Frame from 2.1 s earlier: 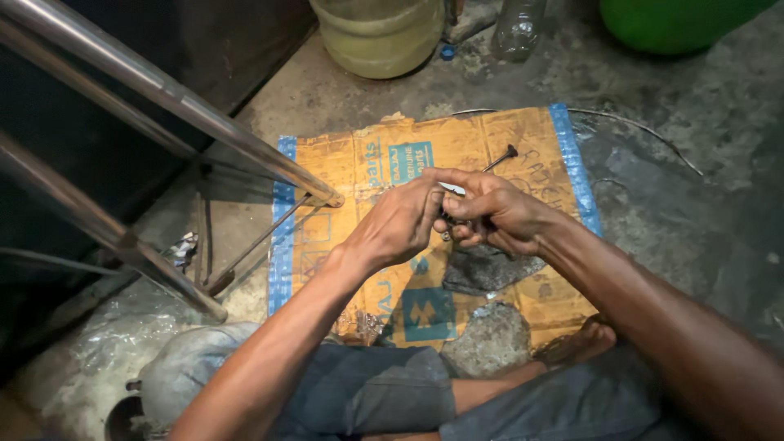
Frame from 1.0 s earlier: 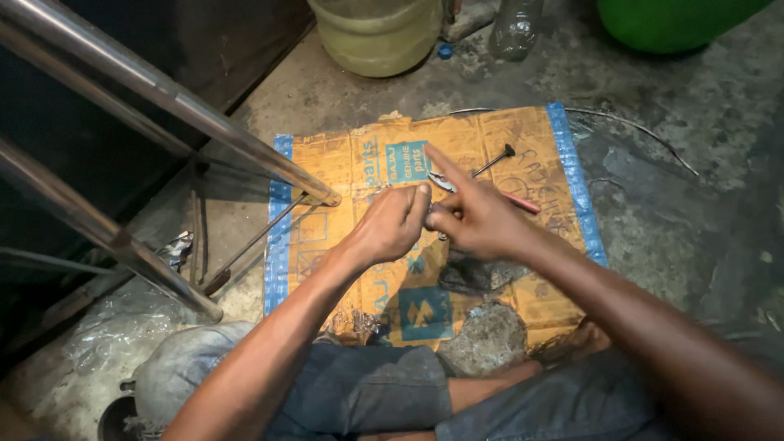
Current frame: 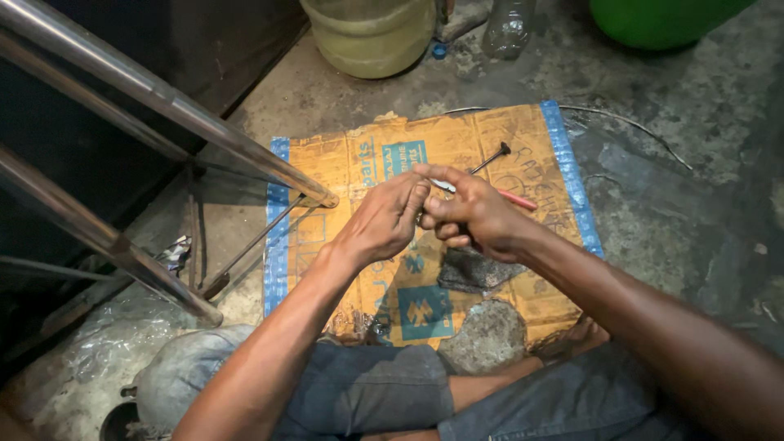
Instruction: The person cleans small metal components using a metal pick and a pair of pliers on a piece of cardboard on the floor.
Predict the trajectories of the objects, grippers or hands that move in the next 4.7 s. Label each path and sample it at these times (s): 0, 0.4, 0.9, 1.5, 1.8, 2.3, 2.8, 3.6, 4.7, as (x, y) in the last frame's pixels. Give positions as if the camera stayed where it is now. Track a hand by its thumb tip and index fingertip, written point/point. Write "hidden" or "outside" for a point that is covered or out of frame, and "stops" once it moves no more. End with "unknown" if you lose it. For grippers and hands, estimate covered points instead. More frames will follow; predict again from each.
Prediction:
small dark metal component: (421, 216) hidden hidden hidden hidden (421, 190) (425, 199) (438, 207) (425, 215)
small piece of gray-brown sandpaper: hidden hidden hidden hidden hidden (438, 194) (436, 200) hidden (435, 214)
left hand: (425, 187)/(425, 199) (418, 194)/(416, 220) (421, 191)/(422, 216) (420, 178)/(420, 197) (413, 176)/(408, 199) (414, 182)/(414, 193) (420, 194)/(415, 204) (424, 195)/(419, 217) (421, 184)/(421, 210)
right hand: (431, 204)/(415, 173) (439, 225)/(408, 170) (440, 222)/(414, 160) (448, 180)/(435, 168) (458, 172)/(453, 166) (430, 207)/(425, 184) (437, 203)/(428, 202) (435, 206)/(441, 215) (434, 220)/(442, 210)

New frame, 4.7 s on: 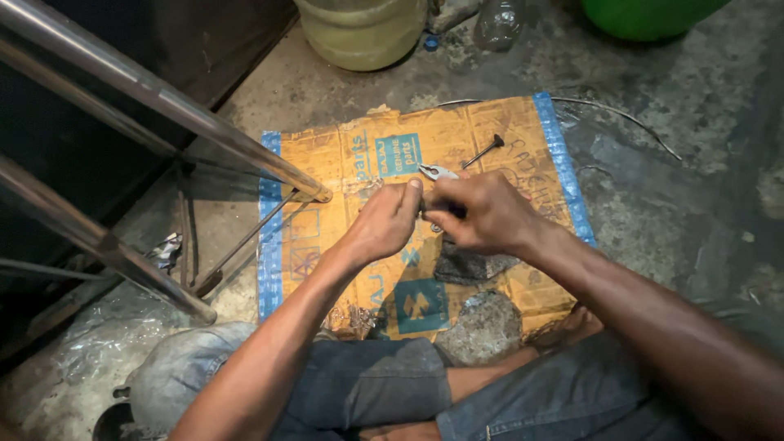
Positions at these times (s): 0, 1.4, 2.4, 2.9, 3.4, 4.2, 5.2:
small dark metal component: (423, 207) (410, 183) (411, 182) (413, 185) (415, 181) (410, 182) (405, 176)
small piece of gray-brown sandpaper: (432, 206) hidden (425, 182) (426, 186) (427, 185) (424, 186) (447, 177)
left hand: (418, 176)/(419, 202) (404, 166)/(412, 173) (405, 171)/(411, 167) (407, 169)/(416, 172) (403, 175)/(416, 173) (395, 176)/(410, 168) (404, 174)/(407, 160)
right hand: (432, 211)/(440, 202) (461, 151)/(460, 166) (430, 186)/(425, 194) (429, 189)/(426, 192) (436, 186)/(434, 195) (435, 174)/(429, 197) (440, 191)/(442, 169)

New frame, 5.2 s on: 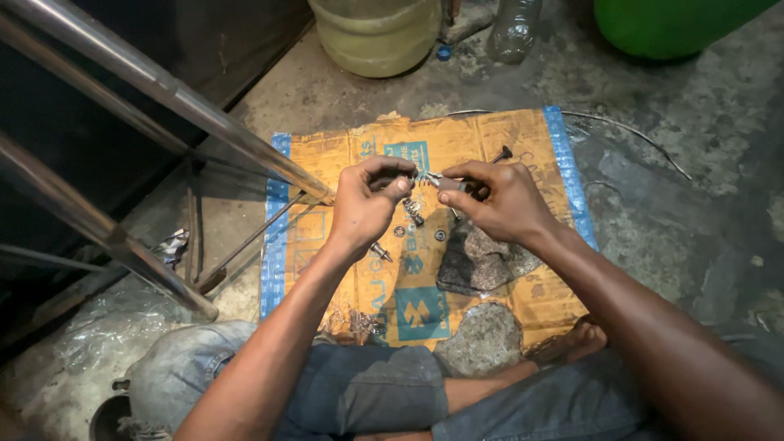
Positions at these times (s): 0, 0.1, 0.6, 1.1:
left hand: (408, 180)/(412, 166) (411, 184)/(411, 163) (411, 184)/(414, 163) (422, 195)/(420, 169)

